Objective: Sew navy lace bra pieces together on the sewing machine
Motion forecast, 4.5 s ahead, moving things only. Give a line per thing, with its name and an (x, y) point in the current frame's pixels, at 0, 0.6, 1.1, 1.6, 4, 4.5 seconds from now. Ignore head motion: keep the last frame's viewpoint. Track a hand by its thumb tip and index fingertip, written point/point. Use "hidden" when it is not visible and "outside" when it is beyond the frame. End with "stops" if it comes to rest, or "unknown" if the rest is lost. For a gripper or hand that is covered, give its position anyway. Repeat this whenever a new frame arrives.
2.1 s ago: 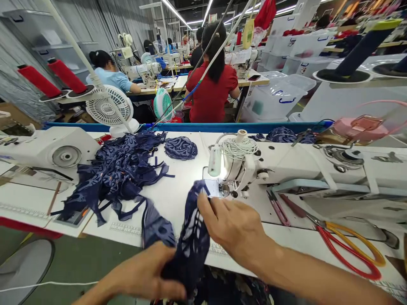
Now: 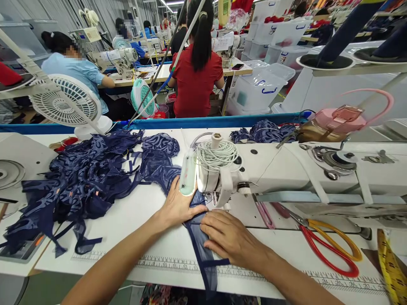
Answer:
navy lace bra: (181, 197) (186, 202) (189, 200) (190, 203) hidden (201, 233)
left hand: (206, 207)/(203, 185) (194, 211)/(202, 206) (193, 207)/(203, 200) (192, 200)/(200, 196) outside (161, 278)/(167, 263)
right hand: (206, 241)/(201, 232) (209, 217)/(203, 203) (208, 229)/(202, 217) (209, 232)/(202, 218) unknown

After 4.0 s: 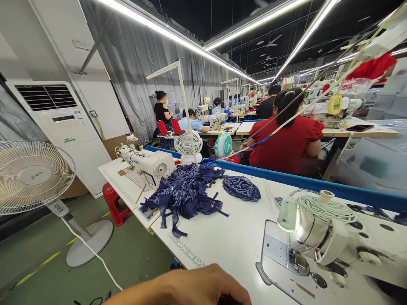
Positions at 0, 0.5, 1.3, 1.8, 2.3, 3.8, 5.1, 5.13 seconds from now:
navy lace bra: hidden (295, 291) (298, 291) (297, 297) (296, 297) (296, 297) (303, 301) (303, 300)
left hand: outside (244, 297)/(252, 288) outside/(301, 295) outside outside outside (291, 286)/(295, 273) (292, 288)/(296, 275)

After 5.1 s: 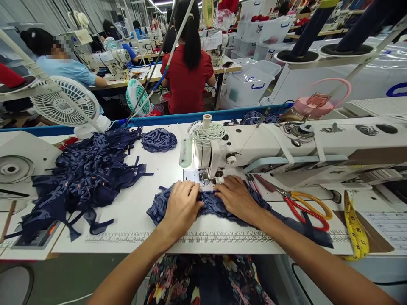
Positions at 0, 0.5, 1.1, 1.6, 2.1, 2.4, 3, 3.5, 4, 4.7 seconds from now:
navy lace bra: (207, 202) (193, 231) (187, 229) (126, 164) (164, 183) (170, 180) (171, 173) stops
left hand: (201, 200)/(202, 190) (184, 203)/(187, 206) (179, 217)/(189, 219) (142, 191)/(148, 188) (193, 207)/(194, 199) (194, 209)/(198, 195) (203, 207)/(203, 190) (205, 204)/(204, 190) unknown
right hand: (218, 190)/(216, 191) (209, 222)/(205, 218) (208, 214)/(197, 215) (153, 174)/(145, 174) (196, 188)/(195, 177) (215, 191)/(208, 193) (217, 195)/(202, 193) (217, 195)/(203, 193) (218, 196)/(202, 191) (221, 192)/(203, 186)

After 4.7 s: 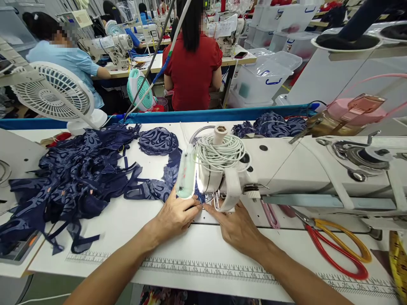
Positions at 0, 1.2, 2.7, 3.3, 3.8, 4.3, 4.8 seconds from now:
navy lace bra: (167, 183) (165, 175) (163, 218) (197, 246) (206, 237) (204, 234) (205, 234)
left hand: (191, 209)/(198, 213) (186, 200)/(201, 196) (163, 243)/(170, 247) (167, 213)/(170, 212) (211, 268)/(212, 242) (208, 274)/(215, 249) (212, 275)/(212, 239)
right hand: (226, 214)/(204, 204) (231, 206)/(222, 207) (179, 233)/(185, 233) (247, 231)/(239, 223) (213, 219)/(211, 220) (202, 211)/(205, 214) (201, 211)/(206, 214)

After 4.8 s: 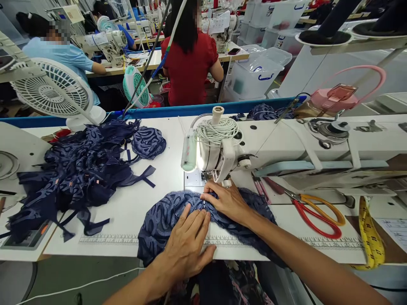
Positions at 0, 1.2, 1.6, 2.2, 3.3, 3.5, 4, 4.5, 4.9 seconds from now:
navy lace bra: (207, 212) (203, 204) (205, 204) (206, 203) (204, 206) (204, 208) (212, 207) (206, 209) (203, 209)
pink thread snips: (259, 188) (259, 188) (259, 188) (259, 188) (259, 188) (259, 188) (264, 190) (233, 206) (221, 211)
left hand: (214, 244)/(213, 214) (188, 209)/(200, 203) (196, 215)/(207, 210) (191, 214)/(208, 208) (185, 216)/(205, 208) (185, 216)/(205, 208) (194, 200)/(196, 184) (205, 199)/(197, 197) (203, 201)/(196, 195)
right hand: (203, 193)/(207, 195) (212, 205)/(205, 200) (222, 196)/(201, 193) (219, 192)/(204, 187) (216, 199)/(212, 200) (204, 201)/(204, 205) (263, 191)/(262, 182) (239, 208)/(238, 212) (220, 210)/(225, 217)

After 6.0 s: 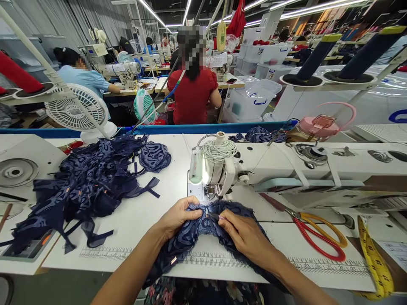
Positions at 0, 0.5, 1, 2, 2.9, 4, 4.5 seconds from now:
pink thread snips: (221, 219) (219, 224) (217, 222) (219, 228) (248, 205) (258, 206) (258, 206)
left hand: (206, 213)/(198, 207) (206, 211)/(197, 208) (206, 212)/(198, 208) (207, 215)/(198, 207) (206, 216)/(202, 210) (205, 213)/(203, 213) (217, 248)/(216, 225)
right hand: (221, 219)/(226, 228) (222, 226)/(227, 235) (220, 223)/(225, 234) (223, 229)/(226, 239) (243, 208)/(243, 202) (213, 213)/(209, 209) (207, 205)/(209, 208)

